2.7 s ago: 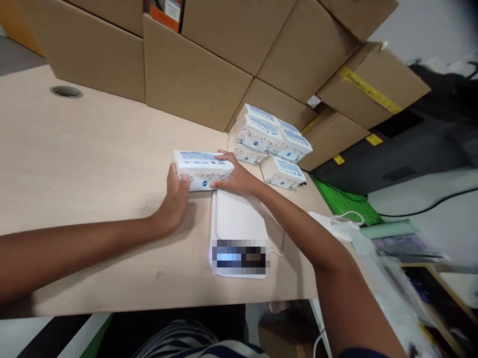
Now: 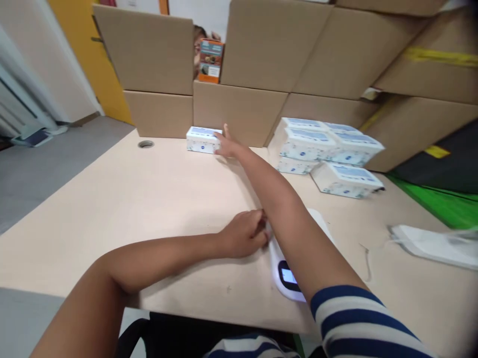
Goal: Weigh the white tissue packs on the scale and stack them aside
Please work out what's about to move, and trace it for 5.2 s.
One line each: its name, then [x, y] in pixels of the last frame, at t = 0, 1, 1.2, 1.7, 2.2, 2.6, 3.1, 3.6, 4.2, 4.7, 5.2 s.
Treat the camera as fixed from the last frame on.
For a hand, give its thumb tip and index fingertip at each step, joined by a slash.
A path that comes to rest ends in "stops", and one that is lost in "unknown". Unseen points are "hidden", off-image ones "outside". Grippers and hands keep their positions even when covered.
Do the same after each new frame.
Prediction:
white Manhua tissue pack: [346, 180] [349, 170] [340, 170] [346, 174] [336, 173] [337, 177] [342, 189] [299, 216] [321, 218] stops
left hand: [269, 235]/[275, 227] [261, 213]/[256, 195] [263, 216]/[258, 197] [267, 218]/[268, 205] [266, 215]/[267, 203] [266, 217]/[266, 204] [270, 218]/[267, 205] [271, 224]/[268, 205] [270, 224]/[263, 200] [272, 225]/[271, 196] [272, 223]/[271, 195]
right hand: [215, 152]/[213, 132] [329, 184]/[336, 166] [325, 183]/[331, 161] [318, 193]/[326, 170] [313, 183]/[321, 165] [312, 189]/[315, 163] [328, 196]/[337, 161] [296, 239]/[275, 192] [418, 209]/[372, 160] [463, 214]/[392, 177] [356, 210]/[377, 174]

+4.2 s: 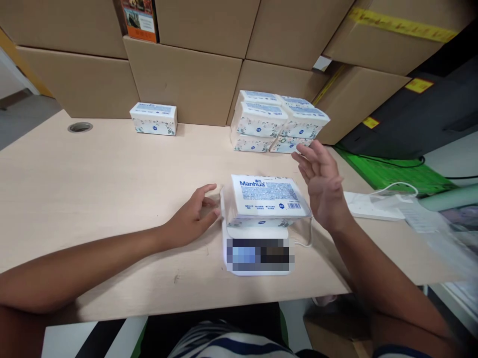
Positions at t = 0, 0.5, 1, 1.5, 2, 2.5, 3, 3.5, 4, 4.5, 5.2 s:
white Manhua tissue pack: [265, 201] [265, 201] [265, 201] [265, 201] [265, 201] [265, 201] [265, 201] [265, 202] [243, 174] [169, 104] [158, 110]
left hand: [219, 212]/[216, 188] [220, 213]/[221, 183] [220, 211]/[220, 182] [222, 212]/[222, 183] [222, 212]/[222, 184] [223, 215]/[225, 190] [217, 213]/[219, 189] [219, 214]/[218, 192] [211, 197]/[207, 175] [186, 176]/[182, 155] [192, 182]/[191, 162]
right hand: [334, 183]/[305, 137] [368, 183]/[324, 153] [292, 189]/[312, 151] [347, 191]/[322, 155] [295, 191]/[302, 154] [288, 194]/[295, 155] [317, 207]/[313, 159] [289, 230]/[298, 173] [246, 190]/[260, 156] [159, 110]/[178, 91] [161, 114]/[167, 103]

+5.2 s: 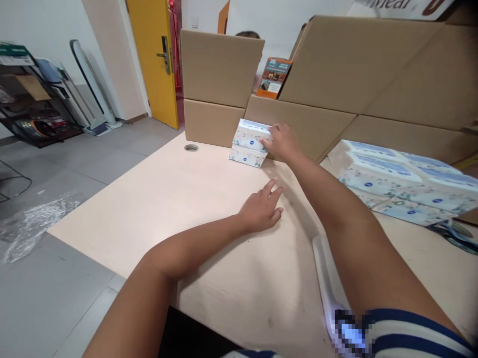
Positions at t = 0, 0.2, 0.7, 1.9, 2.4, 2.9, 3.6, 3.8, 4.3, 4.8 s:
white Manhua tissue pack: [253, 135] [254, 133] [249, 124] stops
white Manhua tissue pack: [373, 176] [373, 176] [373, 176] [377, 159] [397, 162] [404, 247] [402, 241] [397, 240] [411, 246] [405, 253]
left hand: [283, 209]/[283, 189] [281, 207]/[282, 188] [280, 202]/[277, 185] [279, 203]/[276, 191] [279, 203]/[277, 191] [278, 207]/[277, 190] [284, 205]/[283, 189] [283, 203]/[285, 188] [285, 207]/[285, 192] [307, 238]/[318, 240]
right hand: [258, 140]/[265, 131] [263, 139]/[272, 127] [428, 246]/[419, 231] [414, 147]/[385, 166] [428, 164]/[408, 166] outside/[400, 250] [415, 272]/[435, 255] [413, 270]/[416, 259] [428, 279]/[458, 231] [415, 291]/[417, 251]

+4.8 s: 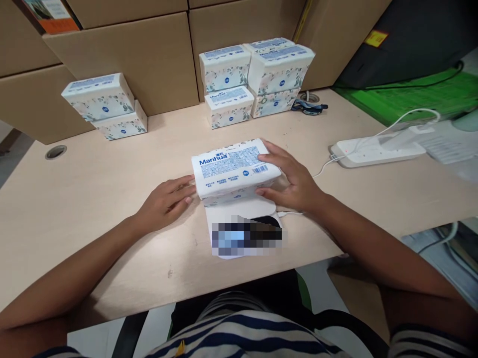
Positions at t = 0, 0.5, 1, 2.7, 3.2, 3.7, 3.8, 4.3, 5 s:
white Manhua tissue pack: [235, 171] [236, 170] [236, 170] [242, 167] [241, 175] [132, 124] [116, 116] [121, 148] [113, 146]
right hand: [252, 194]/[251, 160] [258, 184]/[254, 179] [260, 182]/[254, 181] [300, 182]/[310, 139] [257, 193]/[255, 137] unknown

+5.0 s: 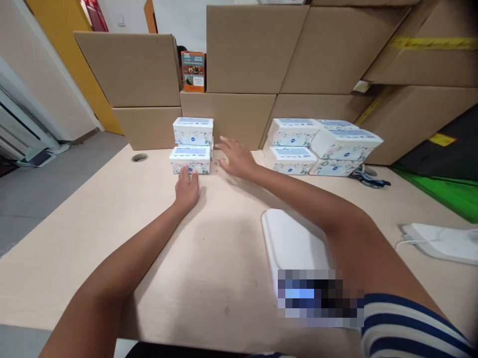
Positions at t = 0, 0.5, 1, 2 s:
white Manhua tissue pack: [291, 160] [282, 161] [276, 169] [303, 222]
left hand: [194, 170]/[187, 164] [202, 172]/[195, 167] [203, 175]/[200, 171] [208, 176]/[192, 160]
right hand: [217, 161]/[213, 144] [279, 171]/[272, 154] [282, 188]/[270, 157] [314, 244]/[279, 199]

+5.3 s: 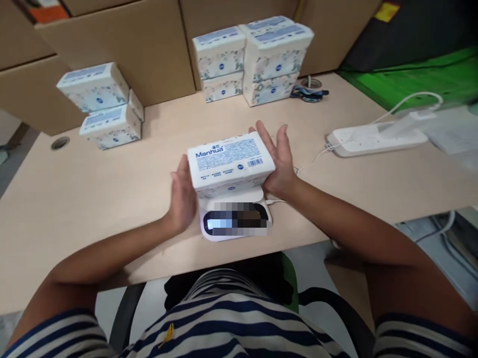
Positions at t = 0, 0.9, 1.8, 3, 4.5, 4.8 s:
right hand: [276, 123]/[250, 116] [270, 129]/[249, 120] [275, 122]/[262, 112] [325, 112]/[289, 109] [312, 110]/[278, 106] [309, 113]/[280, 107]

